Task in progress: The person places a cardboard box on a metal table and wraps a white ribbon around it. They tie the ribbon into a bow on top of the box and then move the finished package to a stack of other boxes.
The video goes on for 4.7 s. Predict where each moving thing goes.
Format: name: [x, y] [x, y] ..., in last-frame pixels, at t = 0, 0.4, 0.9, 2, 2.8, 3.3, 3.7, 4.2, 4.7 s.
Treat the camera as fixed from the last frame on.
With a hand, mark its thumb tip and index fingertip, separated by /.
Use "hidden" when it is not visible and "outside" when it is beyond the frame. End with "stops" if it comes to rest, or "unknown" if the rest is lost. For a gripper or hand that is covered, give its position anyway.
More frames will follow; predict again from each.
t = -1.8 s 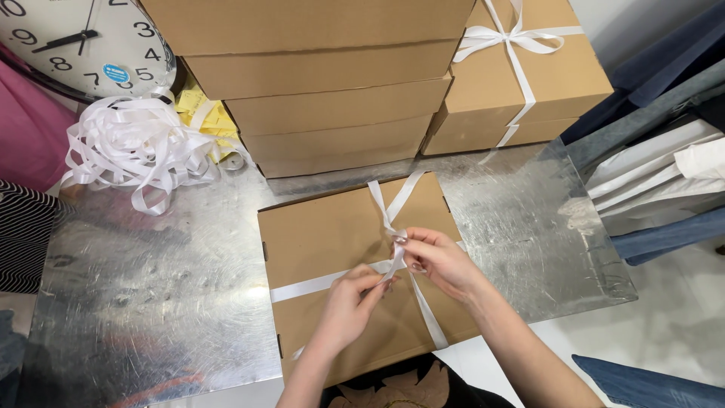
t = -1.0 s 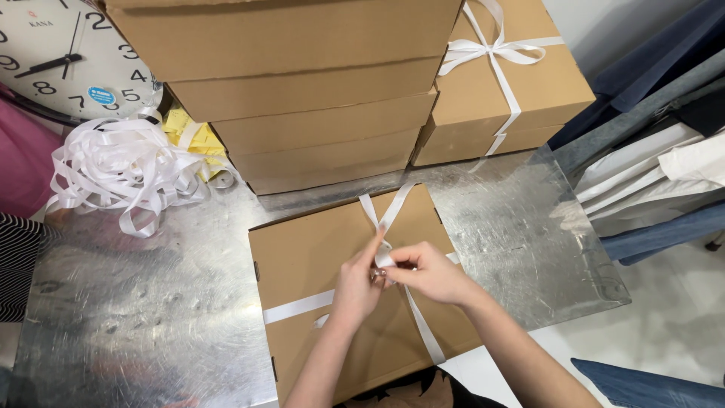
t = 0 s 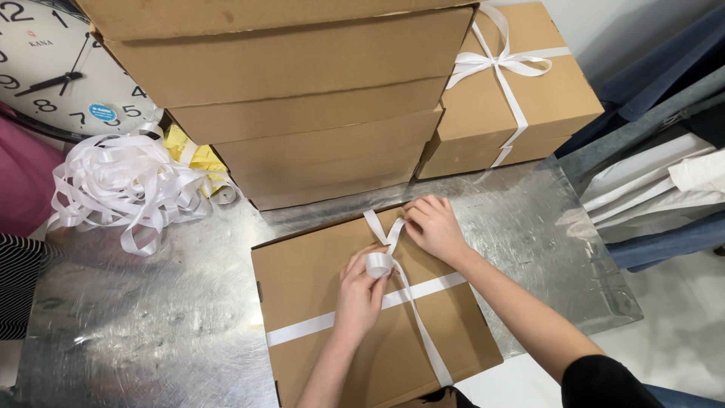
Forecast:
white ribbon: [390, 258] [395, 250] [396, 240] [394, 239] [394, 251] [390, 256] [388, 256] [383, 259] [373, 263]
left hand: [389, 272]/[393, 277] [392, 257]/[396, 263] [399, 243]/[404, 247] [399, 242]/[406, 242] [379, 258]/[387, 278] [379, 283]/[380, 291] [380, 280]/[377, 290] [368, 275]/[374, 292] [362, 262]/[373, 274]
right hand: [406, 223]/[409, 223] [415, 220]/[413, 216] [411, 219]/[407, 211] [402, 238]/[412, 254] [399, 217]/[398, 228] [398, 221]/[401, 230] [394, 224]/[396, 237] [373, 243]/[382, 258] [369, 260]/[379, 269]

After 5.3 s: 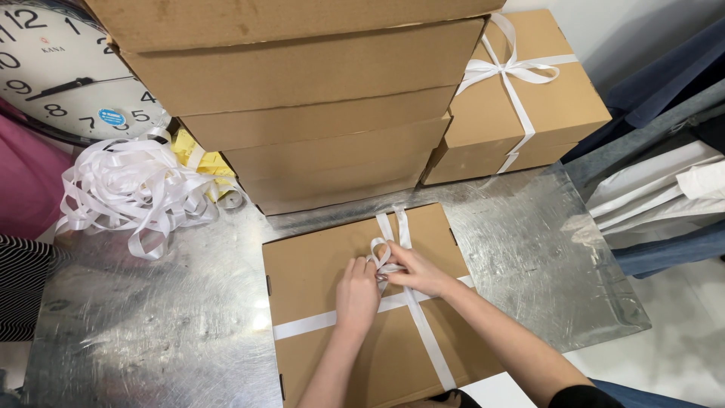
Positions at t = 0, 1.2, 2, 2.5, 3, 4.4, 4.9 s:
white ribbon: [389, 269] [392, 267] [397, 269] [399, 266] [403, 261] stops
left hand: [372, 271]/[373, 275] [379, 275]/[384, 269] [385, 268]/[381, 275] [370, 270]/[379, 295] [368, 287]/[381, 310] [369, 313]/[361, 283] [310, 299]/[289, 278]
right hand: [380, 281]/[386, 268] [382, 259]/[380, 261] [387, 288]/[396, 269] [401, 264]/[410, 269] [426, 230]/[437, 240] [450, 252]/[448, 228] [452, 255]/[458, 266]

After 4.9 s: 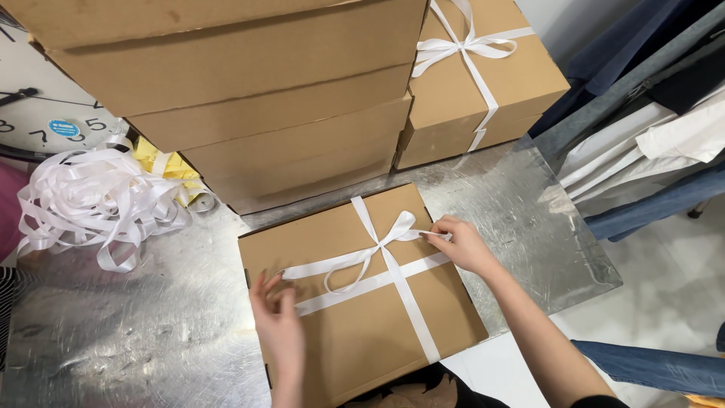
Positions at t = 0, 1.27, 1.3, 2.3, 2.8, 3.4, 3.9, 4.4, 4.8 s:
left hand: [288, 293]/[265, 274] [346, 295]/[340, 302] [346, 295]/[340, 304] [310, 274]/[294, 273] [386, 239]/[380, 239] [378, 245]/[387, 234] stops
right hand: [427, 235]/[434, 245] [420, 240]/[417, 225] [416, 238]/[412, 224] [413, 236]/[405, 215] [407, 226]/[403, 204] [410, 254]/[411, 252] [416, 263]/[418, 262] [430, 270]/[432, 269] [440, 277]/[441, 277]

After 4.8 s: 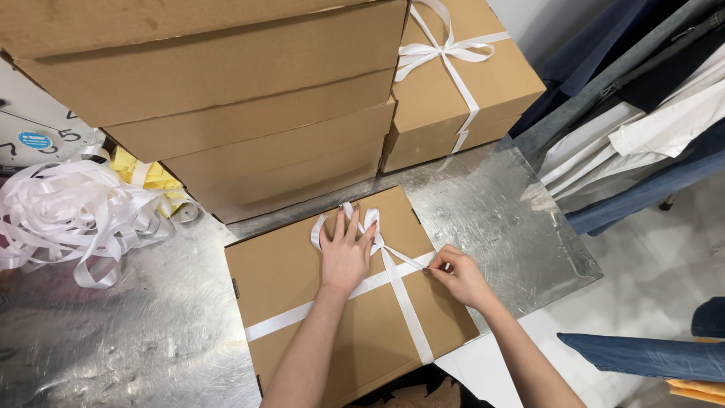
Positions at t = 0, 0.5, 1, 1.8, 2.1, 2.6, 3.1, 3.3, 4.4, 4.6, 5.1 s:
brown cardboard box: [344, 300] [344, 300] [344, 300] [344, 300] [344, 300] [344, 300] [356, 307] [355, 306] outside outside outside
white ribbon: [382, 246] [381, 244] [373, 251] [375, 247] [375, 247] [373, 247] [374, 250] [374, 246] outside outside outside
left hand: [371, 239]/[376, 228] [371, 241]/[374, 227] [356, 274]/[334, 261] [350, 289]/[347, 300] [347, 289]/[343, 300] [256, 304]/[230, 297] [277, 373]/[255, 349] [282, 371]/[269, 345] outside outside outside
right hand: [432, 272]/[433, 271] [445, 280]/[445, 279] [404, 255]/[405, 226] [403, 224]/[404, 222] [402, 222]/[401, 223] [435, 235]/[449, 202] [441, 295]/[436, 270] [443, 291]/[437, 270] outside outside outside

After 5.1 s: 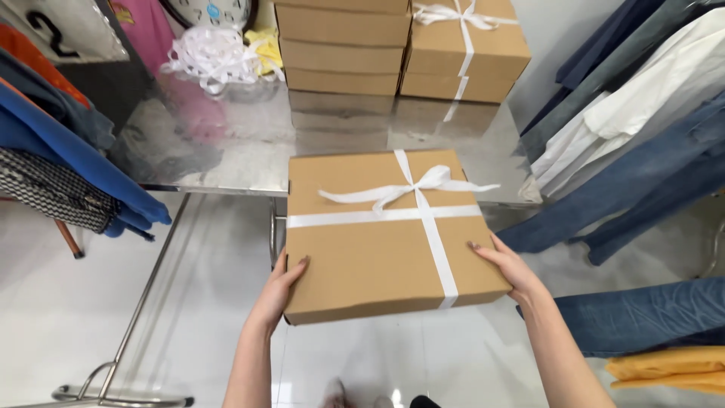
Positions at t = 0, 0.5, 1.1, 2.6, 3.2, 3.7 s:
brown cardboard box: [389, 230] [450, 269] [598, 211] outside outside outside
white ribbon: [415, 186] [472, 218] [606, 176] outside outside outside
left hand: [320, 253]/[295, 239] [362, 290]/[359, 269] [568, 212]/[507, 203] [490, 3]/outside [475, 32]/outside [473, 30]/outside
right hand: [466, 244]/[478, 226] [536, 291]/[527, 269] [665, 235]/[659, 220] outside outside outside

